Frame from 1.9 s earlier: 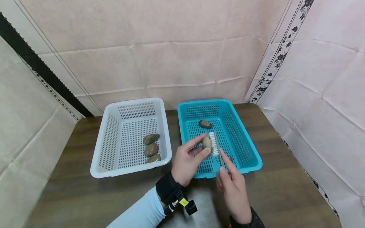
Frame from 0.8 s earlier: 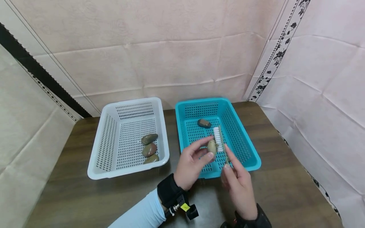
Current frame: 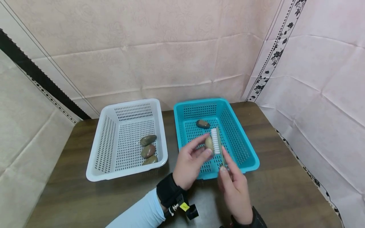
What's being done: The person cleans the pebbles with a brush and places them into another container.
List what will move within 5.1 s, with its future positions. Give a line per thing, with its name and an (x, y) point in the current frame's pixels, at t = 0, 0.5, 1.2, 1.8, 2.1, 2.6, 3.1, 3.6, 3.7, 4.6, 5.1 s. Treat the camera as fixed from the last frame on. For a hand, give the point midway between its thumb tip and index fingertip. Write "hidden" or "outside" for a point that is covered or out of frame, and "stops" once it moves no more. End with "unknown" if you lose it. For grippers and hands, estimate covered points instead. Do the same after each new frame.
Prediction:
green brush with white bristles: (220, 149) (216, 140) (219, 139) (219, 142) (210, 150) (215, 148) (219, 145) (215, 151) (215, 149) (216, 148) (219, 149)
pale olive pebble: (209, 144) (207, 143) (213, 151) (208, 147) (197, 133) (204, 142) (209, 150) (208, 147) (207, 145) (188, 134) (154, 112)
left hand: (208, 142) (205, 140) (209, 144) (203, 139) (195, 130) (204, 140) (209, 145) (208, 142) (207, 142) (185, 126) (154, 108)
right hand: (220, 156) (217, 145) (219, 146) (218, 149) (210, 156) (214, 156) (217, 153) (213, 157) (214, 155) (218, 154) (221, 156)

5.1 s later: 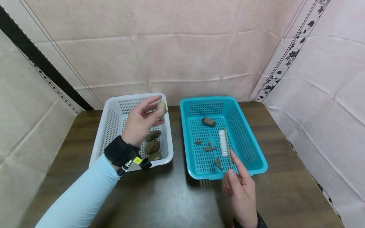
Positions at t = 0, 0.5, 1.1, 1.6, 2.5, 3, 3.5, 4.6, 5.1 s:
green brush with white bristles: (228, 152) (229, 153) (231, 155) (229, 155) (236, 156) (242, 157) (247, 159) (247, 160) (237, 161)
pale olive pebble: (161, 109) (153, 117) (156, 123) (156, 125) hidden hidden hidden (154, 126) (154, 126)
dark gray-brown pebble: (209, 122) (209, 122) (209, 122) (209, 122) (209, 122) (209, 122) (215, 122) (225, 124) (215, 142)
left hand: (162, 105) (155, 116) (157, 123) (156, 126) (191, 105) (206, 117) (211, 121) (223, 126) (211, 141)
right hand: (230, 159) (232, 160) (233, 163) (232, 162) (239, 162) (245, 164) (248, 167) (249, 168) (240, 168)

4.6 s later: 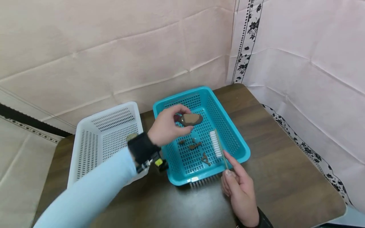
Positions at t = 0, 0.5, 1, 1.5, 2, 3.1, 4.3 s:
green brush with white bristles: (221, 152) (210, 155) (199, 149) (193, 150) (188, 146) (178, 152) (184, 139)
dark gray-brown pebble: (192, 119) (185, 141) (187, 145) (180, 141) (183, 150) (169, 142) (186, 154)
left hand: (190, 121) (180, 141) (183, 144) (178, 140) (179, 145) (166, 139) (180, 149)
right hand: (224, 160) (214, 163) (202, 156) (195, 156) (190, 153) (182, 160) (187, 148)

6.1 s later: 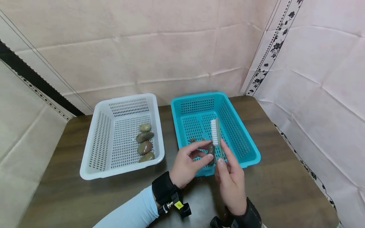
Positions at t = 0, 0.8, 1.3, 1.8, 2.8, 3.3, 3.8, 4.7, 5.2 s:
green brush with white bristles: (218, 141) (205, 154) (206, 153) (211, 143) (212, 150) (211, 149) (217, 149) (198, 151) (185, 144)
dark gray-brown pebble: (211, 153) (193, 135) (195, 138) (204, 161) (138, 128) (123, 148) (128, 156) (131, 159) (131, 159)
left hand: (209, 147) (194, 133) (194, 136) (202, 155) (139, 127) (127, 148) (129, 156) (193, 162) (184, 154)
right hand: (218, 150) (207, 159) (206, 159) (212, 152) (215, 158) (214, 157) (219, 156) (196, 166) (182, 162)

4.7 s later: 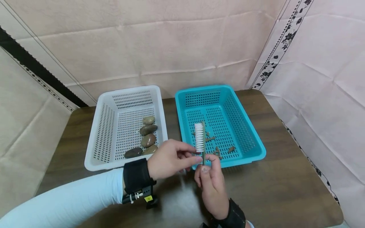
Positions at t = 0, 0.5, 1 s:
green brush with white bristles: (203, 147) (190, 139) (142, 102)
left hand: (198, 157) (189, 149) (140, 108)
right hand: (201, 162) (186, 158) (184, 159)

